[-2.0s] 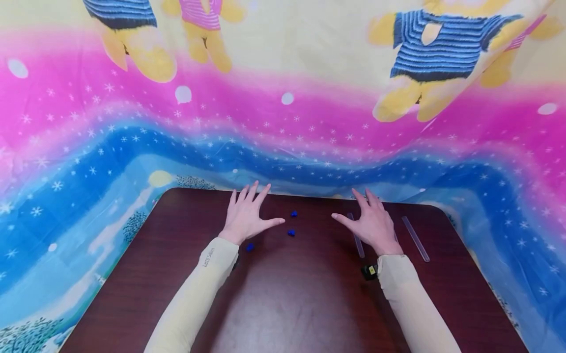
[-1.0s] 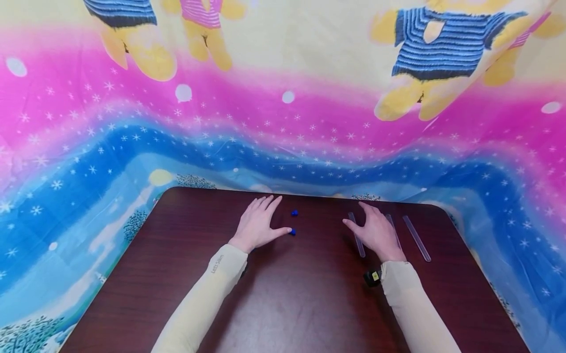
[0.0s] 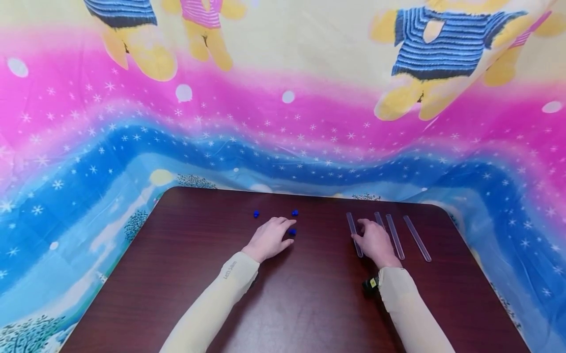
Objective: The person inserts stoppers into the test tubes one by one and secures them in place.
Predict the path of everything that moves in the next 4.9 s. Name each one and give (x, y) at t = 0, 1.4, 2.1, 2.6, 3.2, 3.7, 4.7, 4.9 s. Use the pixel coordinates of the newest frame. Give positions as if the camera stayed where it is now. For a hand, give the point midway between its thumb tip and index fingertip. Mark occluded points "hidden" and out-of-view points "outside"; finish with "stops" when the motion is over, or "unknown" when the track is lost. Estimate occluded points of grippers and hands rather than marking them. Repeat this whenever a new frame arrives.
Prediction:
clear test tube: (355, 234) (356, 234) (357, 233) (357, 232) (356, 228) (354, 226) (346, 224) (344, 224)
left hand: (297, 231) (298, 234) (299, 234) (299, 233) (298, 226) (297, 222) (294, 216) (295, 214)
right hand: (359, 228) (358, 232) (360, 233) (361, 232) (359, 229) (358, 225) (349, 222) (346, 223)

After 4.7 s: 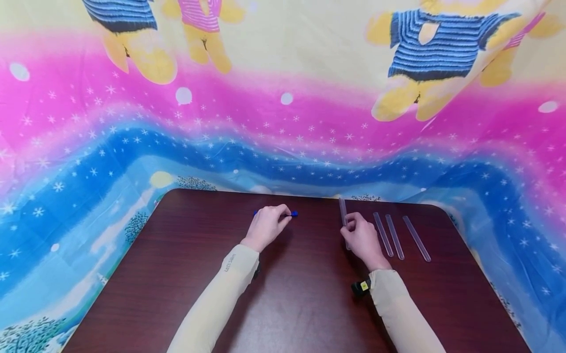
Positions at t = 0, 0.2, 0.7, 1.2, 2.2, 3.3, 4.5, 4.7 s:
clear test tube: (345, 225) (342, 224) (337, 223) (334, 224) (324, 226) (313, 229) (308, 230) (307, 230)
left hand: (294, 217) (294, 215) (294, 212) (296, 209) (297, 208) (301, 205) stops
right hand: (348, 223) (346, 223) (340, 225) (337, 225) (325, 228) (315, 234) stops

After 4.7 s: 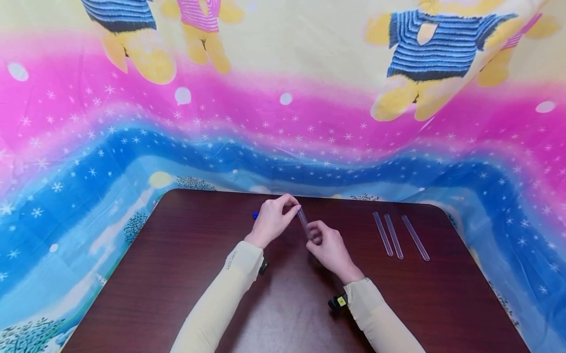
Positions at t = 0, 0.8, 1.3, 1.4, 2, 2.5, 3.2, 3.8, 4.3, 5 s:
right hand: (310, 235) (309, 234) (308, 232) (307, 231) (306, 228) (305, 224) (305, 224) stops

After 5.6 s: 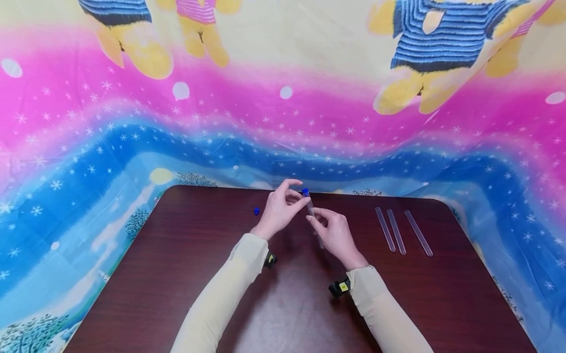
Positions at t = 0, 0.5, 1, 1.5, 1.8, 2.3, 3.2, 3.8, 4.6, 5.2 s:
blue stopper: (306, 192) (316, 192) (325, 192) (332, 194) (331, 194) (334, 196) (338, 201) (340, 203) (343, 203) (350, 205)
clear test tube: (314, 221) (323, 221) (332, 221) (339, 222) (340, 223) (344, 224) (348, 227) (349, 229) (351, 230) (358, 231)
left hand: (309, 193) (305, 190) (303, 193) (300, 197) (301, 201) (305, 208) (301, 207) (303, 211) (300, 217) (300, 216)
right hand: (310, 215) (320, 215) (328, 215) (336, 215) (339, 215) (343, 218) (349, 221) (349, 223) (352, 224) (359, 224)

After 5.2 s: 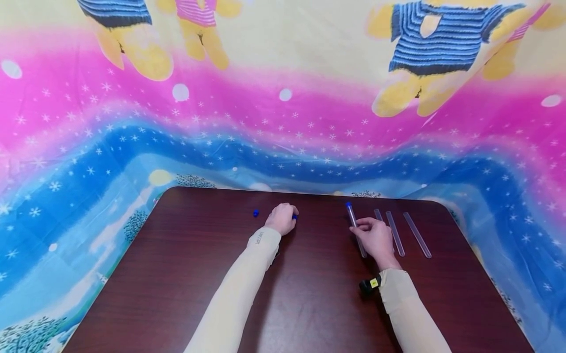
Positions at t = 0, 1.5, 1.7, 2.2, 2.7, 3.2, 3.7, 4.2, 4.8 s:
blue stopper: (348, 207) (359, 211) stops
blue stopper: (295, 216) (301, 214) (301, 215) (300, 214) (298, 211) (295, 209) (291, 206) (288, 205) (283, 206)
left hand: (299, 217) (306, 215) (306, 216) (304, 215) (302, 213) (301, 209) (296, 206) (293, 206) (289, 207)
right hand: (357, 225) (366, 229) (367, 229) (366, 230) (367, 230) (366, 230) (373, 223) (384, 221) (385, 227)

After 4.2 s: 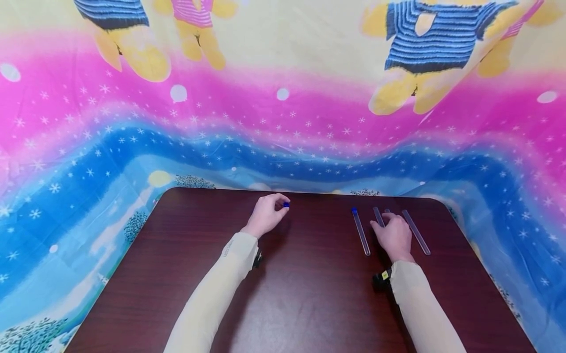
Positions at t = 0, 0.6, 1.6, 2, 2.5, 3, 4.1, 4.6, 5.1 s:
clear test tube: (380, 222) (380, 222) (377, 228) (378, 228) (380, 223) (379, 220) (370, 217) (363, 217) (355, 217)
right hand: (382, 219) (383, 225) (382, 230) (381, 229) (384, 223) (382, 219) (373, 214) (366, 213) (358, 214)

